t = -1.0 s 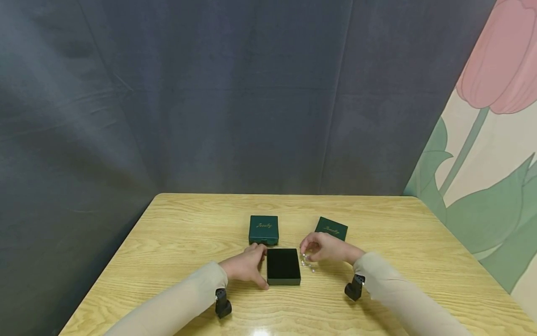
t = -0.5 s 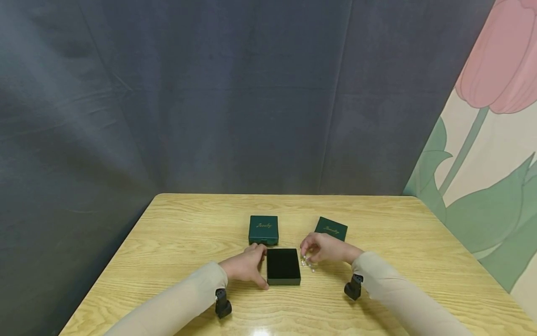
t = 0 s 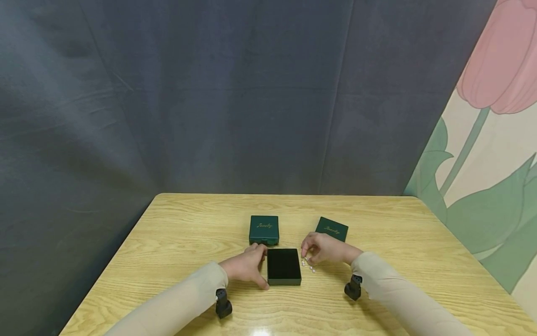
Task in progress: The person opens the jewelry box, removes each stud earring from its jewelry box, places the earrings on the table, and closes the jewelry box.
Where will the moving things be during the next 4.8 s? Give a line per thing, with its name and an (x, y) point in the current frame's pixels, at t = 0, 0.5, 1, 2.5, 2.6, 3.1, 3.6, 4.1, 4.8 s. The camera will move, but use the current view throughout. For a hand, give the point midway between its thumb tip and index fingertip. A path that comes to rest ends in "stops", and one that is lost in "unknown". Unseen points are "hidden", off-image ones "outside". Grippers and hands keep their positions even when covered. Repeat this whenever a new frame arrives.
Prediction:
green jewelry box lid: (332, 230) (332, 230) (332, 230) (329, 233) (329, 233) (314, 228) (288, 242) (282, 258) (281, 263)
right hand: (313, 260) (312, 261) (312, 261) (329, 231) (328, 232) (314, 227) (287, 242) (280, 259) (280, 265)

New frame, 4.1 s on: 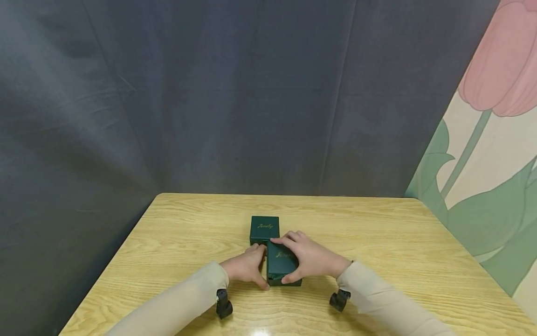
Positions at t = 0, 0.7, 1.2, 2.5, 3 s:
green jewelry box lid: (284, 259) (283, 264) (283, 264) (304, 224) (307, 227)
green jewelry box base with black lining: (284, 281) (284, 281) (284, 281) (302, 242) (302, 241)
left hand: (276, 267) (276, 268) (277, 268) (296, 228) (303, 230)
right hand: (282, 260) (281, 265) (282, 267) (302, 229) (305, 228)

